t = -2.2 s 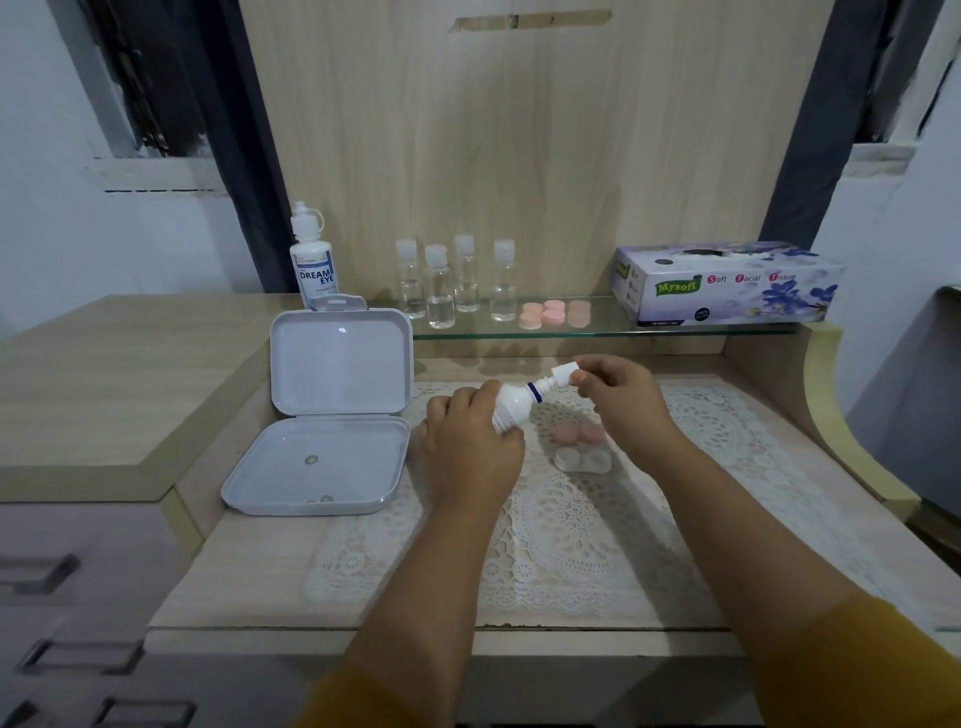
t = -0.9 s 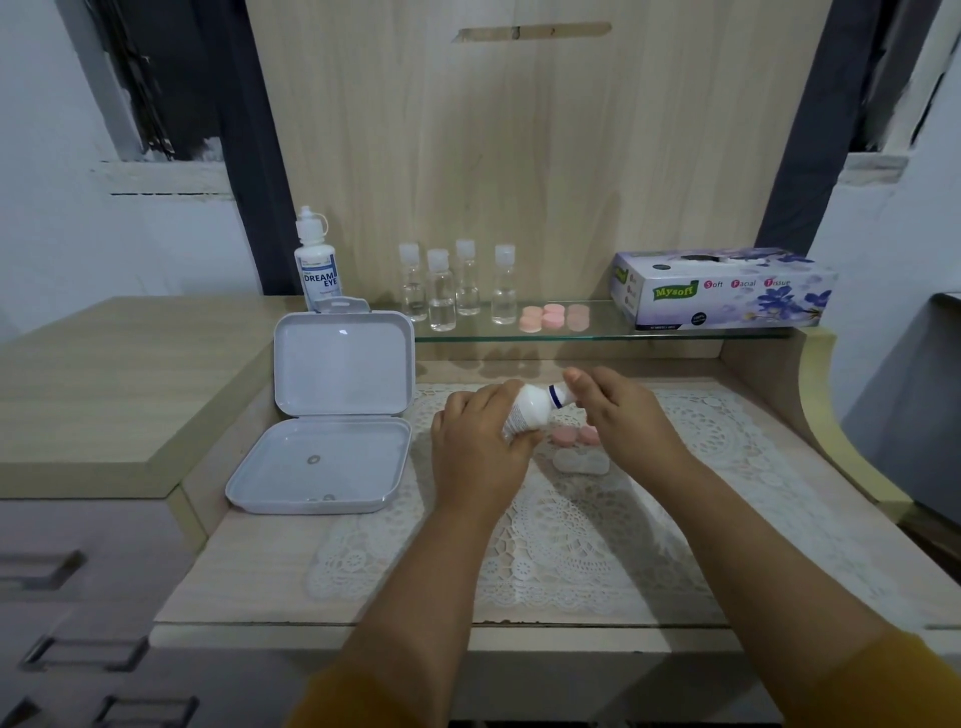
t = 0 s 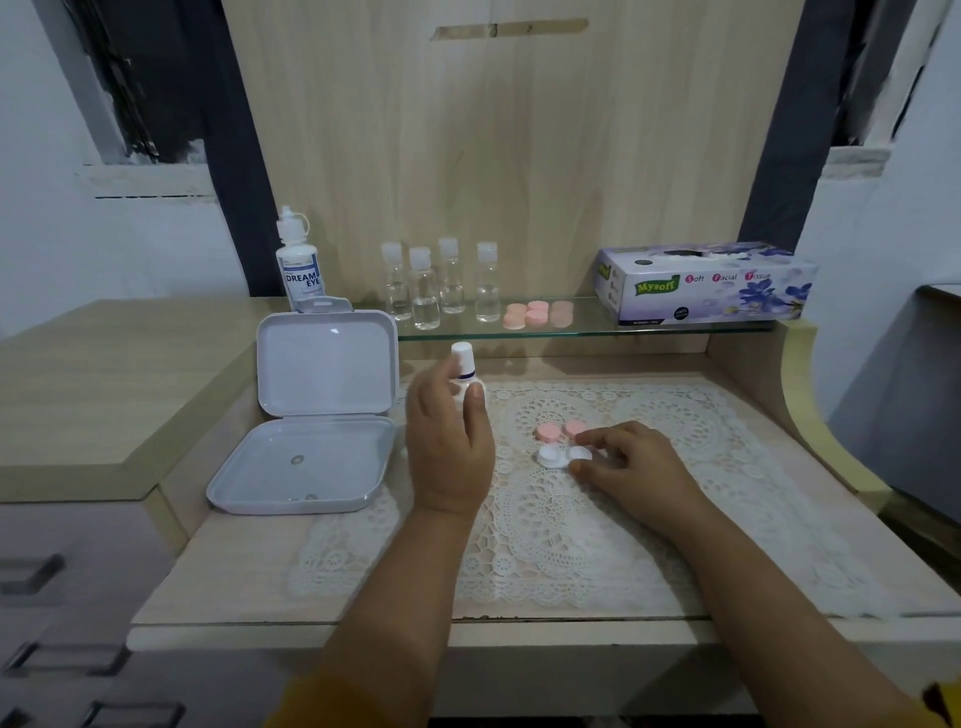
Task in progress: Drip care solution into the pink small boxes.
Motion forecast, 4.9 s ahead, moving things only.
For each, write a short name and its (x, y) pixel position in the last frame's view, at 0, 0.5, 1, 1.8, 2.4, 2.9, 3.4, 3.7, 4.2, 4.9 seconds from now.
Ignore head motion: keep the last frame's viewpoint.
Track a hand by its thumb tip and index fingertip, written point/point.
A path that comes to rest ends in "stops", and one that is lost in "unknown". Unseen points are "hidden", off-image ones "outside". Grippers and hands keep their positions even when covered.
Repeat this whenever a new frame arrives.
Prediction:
round pink lid: (548, 431) (548, 433) (540, 446) (556, 454) stops
round pink lid: (575, 428) (575, 428) (575, 428) (575, 428) (575, 428) (575, 428) (573, 431) (583, 438) (603, 442) (580, 453)
left hand: (469, 383)/(455, 361) (511, 451)/(549, 409) (529, 439)/(543, 427) (559, 452)/(564, 434) (565, 456)/(555, 418) (556, 453)/(561, 437) stops
right hand: (570, 458)/(575, 431) (578, 456)/(577, 433) (577, 459)/(581, 442) (568, 460)/(573, 443) (568, 459)/(572, 441) (567, 460)/(573, 442) (598, 440)/(572, 420) (604, 439)/(584, 430) (598, 439)/(590, 428) (580, 452)/(562, 442)

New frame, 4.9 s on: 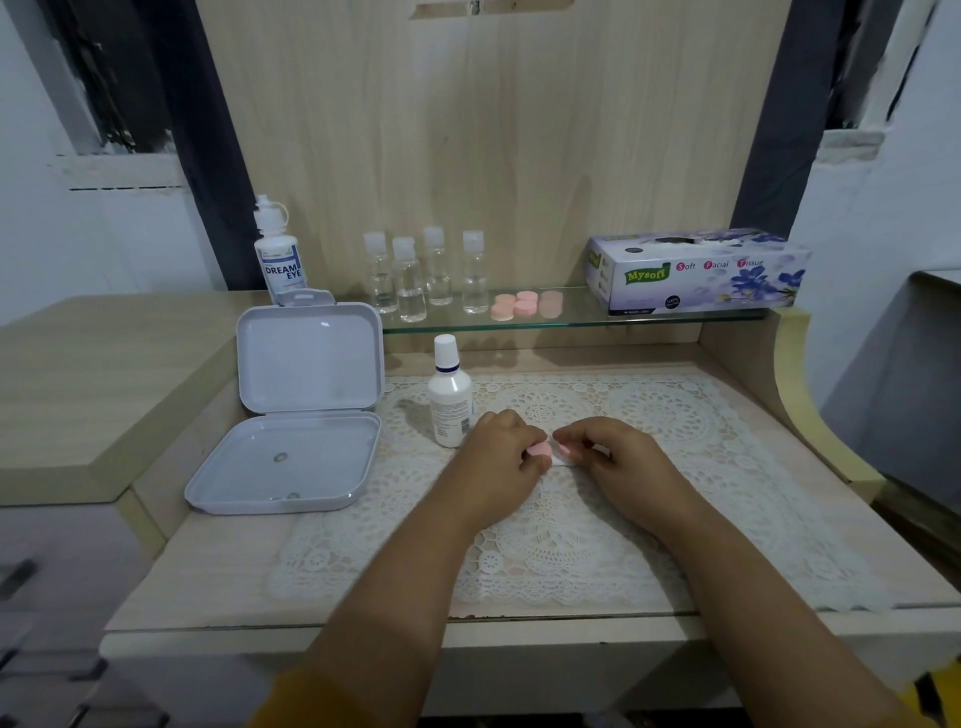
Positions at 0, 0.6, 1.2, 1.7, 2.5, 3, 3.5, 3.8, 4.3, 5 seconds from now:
right hand: (569, 445)/(550, 435) (555, 451)/(556, 413) (563, 449)/(559, 394) (559, 451)/(560, 398) (562, 451)/(563, 402) (556, 451)/(554, 422) (555, 448)/(549, 436) stops

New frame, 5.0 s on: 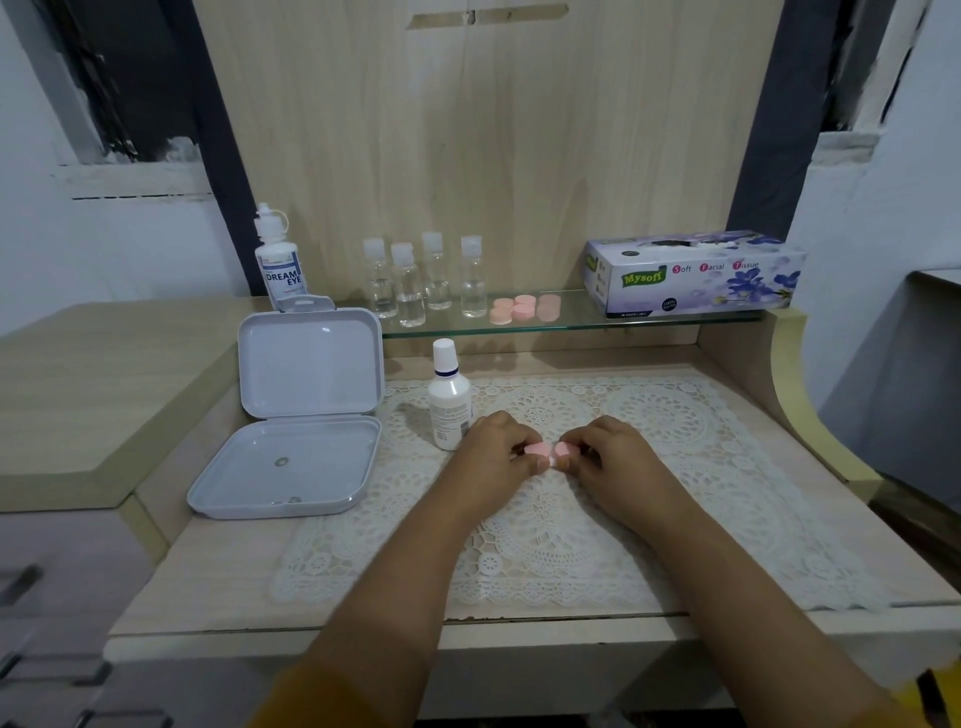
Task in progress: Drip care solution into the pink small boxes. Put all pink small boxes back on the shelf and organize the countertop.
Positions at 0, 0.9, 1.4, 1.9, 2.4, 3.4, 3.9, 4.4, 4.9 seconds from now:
white-based contact lens case: (551, 453) (557, 441) (589, 319) (575, 292) stops
round pink lid: (538, 449) (544, 432) (585, 317) (575, 291) stops
round pink lid: (565, 449) (573, 443) (596, 328) (577, 300) stops
left hand: (549, 453)/(547, 436) (539, 436)/(530, 409) (531, 435)/(533, 409) (531, 434)/(538, 409) (532, 433)/(538, 411) (531, 434)/(537, 413) (530, 434)/(538, 411) (530, 435)/(540, 412) (514, 442)/(534, 417)
right hand: (554, 450)/(552, 439) (567, 446)/(568, 439) (590, 330)/(606, 351) (579, 306)/(591, 321) (575, 304)/(584, 300) (569, 342)/(543, 311) (534, 332)/(515, 299) (534, 328)/(518, 304) (508, 306)/(502, 308)

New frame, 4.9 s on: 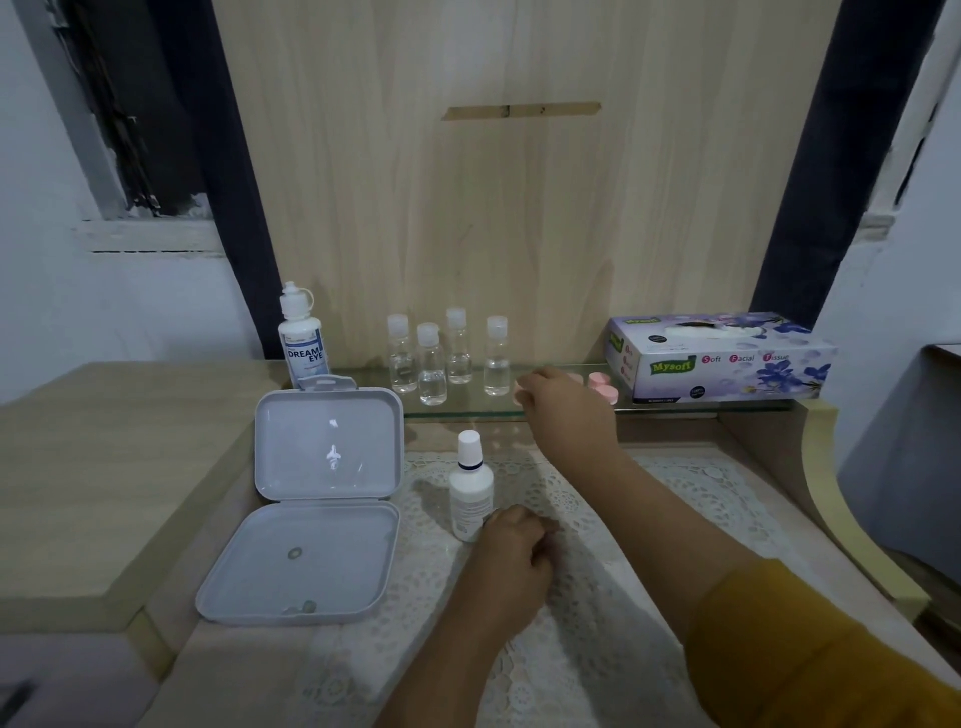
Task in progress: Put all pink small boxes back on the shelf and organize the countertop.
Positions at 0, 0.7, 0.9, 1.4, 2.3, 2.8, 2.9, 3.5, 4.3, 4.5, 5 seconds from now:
white solution bottle with blue neck ring: (471, 494) (471, 494) (471, 494) (471, 494) (471, 488) (472, 487) (472, 487) (472, 488) (475, 487) (490, 484) (498, 492)
white bottle cap: (470, 446) (470, 446) (470, 446) (470, 446) (469, 447) (469, 446) (469, 446) (469, 446) (474, 445) (500, 439) (523, 447)
left hand: (540, 540)/(560, 510) (538, 538)/(558, 504) (536, 538)/(556, 504) (547, 526)/(564, 515) (491, 511)/(445, 454) (491, 509)/(447, 455) (492, 509)/(448, 455) (491, 510)/(451, 457) (501, 504)/(466, 467) (517, 500)/(494, 464) (518, 509)/(497, 461)
right hand: (533, 390)/(526, 389) (539, 396)/(519, 399) (542, 399)/(522, 407) (579, 395)/(581, 382) (583, 391)/(578, 389) (609, 397)/(606, 395) (612, 398)/(607, 392) (580, 410)/(570, 395) (542, 406)/(529, 390) (504, 450)/(493, 412) (516, 451)/(510, 437)

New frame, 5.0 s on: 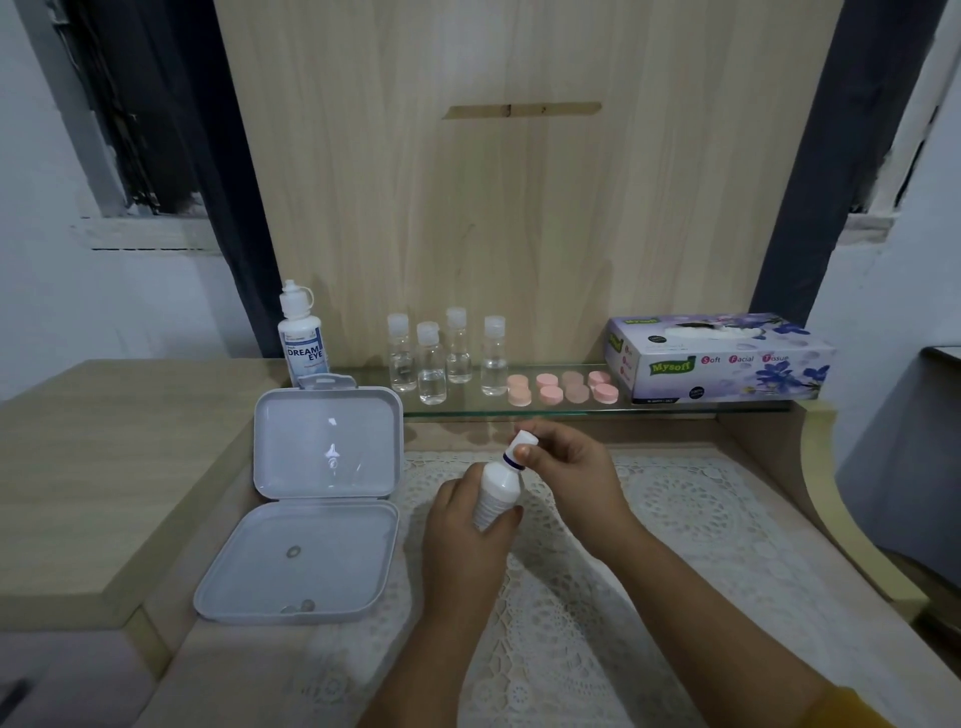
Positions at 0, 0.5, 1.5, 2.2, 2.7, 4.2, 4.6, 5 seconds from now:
white solution bottle with blue neck ring: (497, 491) (504, 492) (493, 481) (363, 323) (367, 337) (356, 341) stops
white bottle cap: (522, 446) (529, 445) (481, 442) (337, 266) (359, 297) hidden (351, 309) (351, 309)
left hand: (518, 508)/(496, 460) (529, 509)/(511, 464) (524, 490)/(476, 410) (382, 322)/(342, 249) (374, 349)/(362, 285) (391, 305)/(418, 274) (448, 330)/(452, 310) (466, 300)/(470, 299)
right hand: (516, 450)/(510, 436) (520, 445)/(515, 434) (538, 440)/(525, 430) (473, 410)/(462, 384) (453, 389)/(464, 355) (457, 385)/(467, 353) (492, 357)/(508, 340) (480, 356)/(501, 337)

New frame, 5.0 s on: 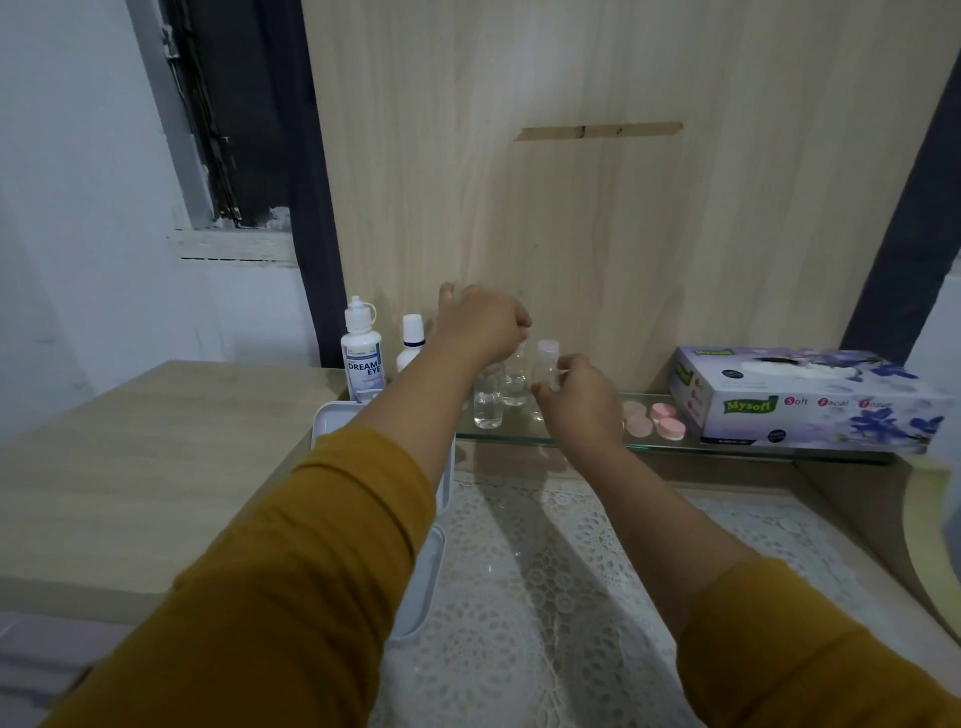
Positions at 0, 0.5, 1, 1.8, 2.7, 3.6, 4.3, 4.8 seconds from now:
white tissue: hidden hidden hidden hidden (755, 376) (769, 368) (823, 336) (689, 507)
left hand: (527, 322)/(530, 320) (521, 322)/(523, 320) (517, 320)/(521, 314) (705, 379)/(708, 371) (741, 382)/(731, 389) (740, 378)/(734, 391) (740, 378)/(740, 381) (707, 497)/(705, 479)
right hand: (538, 380)/(560, 362) (532, 379)/(555, 359) (533, 389)/(564, 355) (806, 354)/(787, 361) (778, 375)/(798, 382) (810, 340)/(794, 342) (890, 303)/(880, 298) (722, 458)/(718, 466)

